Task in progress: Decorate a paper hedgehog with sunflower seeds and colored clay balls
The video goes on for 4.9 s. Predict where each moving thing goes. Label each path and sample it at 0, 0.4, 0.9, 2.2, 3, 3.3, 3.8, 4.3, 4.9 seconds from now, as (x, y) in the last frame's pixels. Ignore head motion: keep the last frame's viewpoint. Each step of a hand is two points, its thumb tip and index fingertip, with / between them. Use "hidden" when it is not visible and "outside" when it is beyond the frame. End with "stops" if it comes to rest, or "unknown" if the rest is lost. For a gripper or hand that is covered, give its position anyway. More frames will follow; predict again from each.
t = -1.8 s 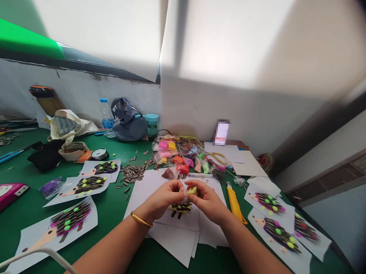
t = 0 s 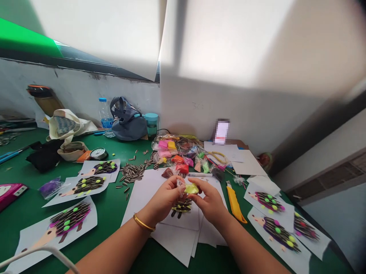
yellow clay in a clear plastic bag: (191, 189) (192, 191) (190, 186) (193, 187) (201, 180) (203, 179) (211, 184) (208, 185) (208, 187)
black pen: hidden hidden (142, 147) (142, 147) (142, 147) (142, 147) (142, 147) (148, 145) (155, 143)
left hand: (188, 185)/(185, 184) (192, 188)/(185, 189) (187, 185)/(183, 183) (189, 188)/(188, 185) (182, 179)/(181, 181) (184, 181)/(183, 185) (167, 159)/(169, 162) (148, 149)/(149, 148) (154, 145)/(154, 142)
right hand: (189, 194)/(188, 179) (186, 195)/(181, 188) (189, 193)/(190, 182) (196, 185)/(192, 185) (202, 179)/(201, 179) (205, 181)/(202, 180) (207, 183)/(206, 185) (206, 184)/(202, 178) (202, 183)/(197, 177)

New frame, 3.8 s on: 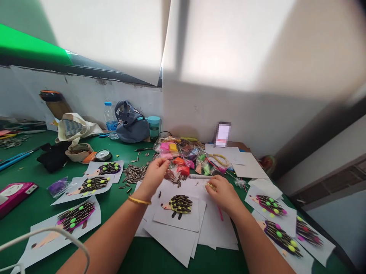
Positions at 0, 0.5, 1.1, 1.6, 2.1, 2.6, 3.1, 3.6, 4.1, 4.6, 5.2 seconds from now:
black pen: (144, 149) (150, 148) (157, 146) (193, 198) (198, 183) (201, 181) (198, 178) (196, 175) (209, 177) (210, 177) (205, 178)
left hand: (168, 161)/(170, 164) (150, 151)/(151, 150) (156, 147)/(155, 144) (195, 192)/(197, 194) (194, 193)/(192, 196) (188, 189)/(186, 181) (179, 179)/(178, 179) (179, 177)/(179, 180) (178, 177)/(176, 181) stops
right hand: (207, 185)/(206, 187) (206, 185)/(202, 180) (202, 185)/(198, 178) (203, 181)/(201, 176) (211, 176)/(208, 168) (215, 172)/(215, 171) (211, 179)/(208, 178) (208, 180)/(209, 179) (216, 178)/(217, 175) (222, 177)/(219, 174) (223, 182)/(218, 182)

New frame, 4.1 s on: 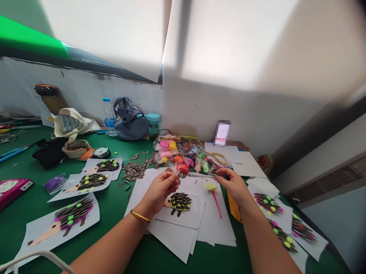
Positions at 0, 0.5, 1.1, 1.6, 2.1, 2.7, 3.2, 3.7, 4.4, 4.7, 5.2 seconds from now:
yellow clay in a clear plastic bag: (210, 186) (210, 186) (210, 186) (211, 184) (193, 188) (190, 192) (190, 191) (190, 190) (191, 187) (194, 187) (195, 186)
left hand: (178, 175)/(176, 178) (176, 174)/(175, 178) (177, 175)/(175, 179) (180, 176)/(180, 180) (188, 186)/(186, 185) (189, 189)/(186, 188) (187, 189)/(189, 190) (187, 190)/(186, 189) (186, 186)/(188, 181) (185, 185)/(187, 180) (190, 188)/(191, 180)
right hand: (215, 176)/(216, 173) (221, 176)/(218, 172) (222, 180)/(217, 181) (208, 185)/(208, 183) (190, 192)/(190, 190) (187, 195)/(191, 196) (186, 194)/(191, 197) (188, 194)/(189, 190) (192, 191)/(189, 183) stops

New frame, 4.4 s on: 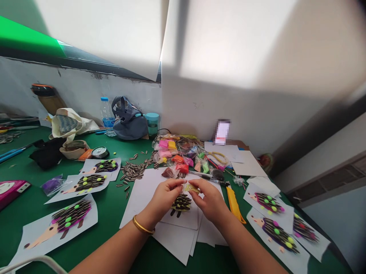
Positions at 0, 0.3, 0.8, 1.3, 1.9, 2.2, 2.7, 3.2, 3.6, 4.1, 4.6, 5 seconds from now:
left hand: (185, 187)/(187, 181) (185, 186)/(187, 180) (189, 188)/(190, 181) (190, 189)/(190, 181) (190, 190)/(190, 192) (191, 189)/(191, 189) (183, 183)/(187, 184) (184, 186)/(185, 186) (185, 185)/(184, 189) (184, 187)/(187, 181) (185, 185)/(188, 181) (187, 190)/(191, 182)
right hand: (192, 191)/(188, 184) (191, 191)/(191, 184) (191, 192)/(189, 186) (193, 190)/(193, 183) (190, 193)/(185, 188) (191, 193)/(187, 190) (198, 187)/(195, 181) (196, 187)/(193, 180) (196, 188)/(192, 179) (192, 192)/(188, 187) (192, 191)/(192, 186) (190, 190)/(189, 193)

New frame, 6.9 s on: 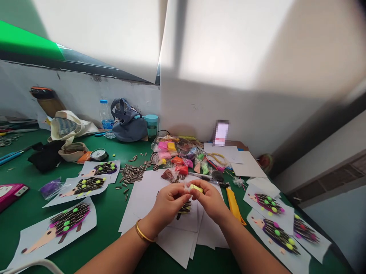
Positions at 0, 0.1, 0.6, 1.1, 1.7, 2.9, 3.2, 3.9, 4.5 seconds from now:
left hand: (191, 195)/(193, 196) (191, 196)/(193, 198) (186, 188)/(183, 185) (186, 186)/(185, 184) (185, 190)/(186, 178) (185, 190)/(191, 186) (187, 192)/(190, 186) (188, 191)/(191, 190) (187, 188)/(185, 187)

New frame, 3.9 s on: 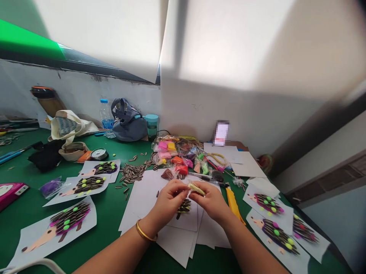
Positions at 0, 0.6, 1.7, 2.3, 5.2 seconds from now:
yellow clay in a clear plastic bag: (196, 189) (193, 186) (186, 177) (184, 184) (182, 174)
left hand: (188, 190)/(191, 190) (187, 188)/(185, 186) (177, 178)/(174, 176) (183, 185)/(178, 188) (173, 175)/(171, 180)
right hand: (189, 193)/(187, 188) (191, 190)/(188, 187) (171, 206)/(160, 208) (186, 187)/(183, 188) unknown

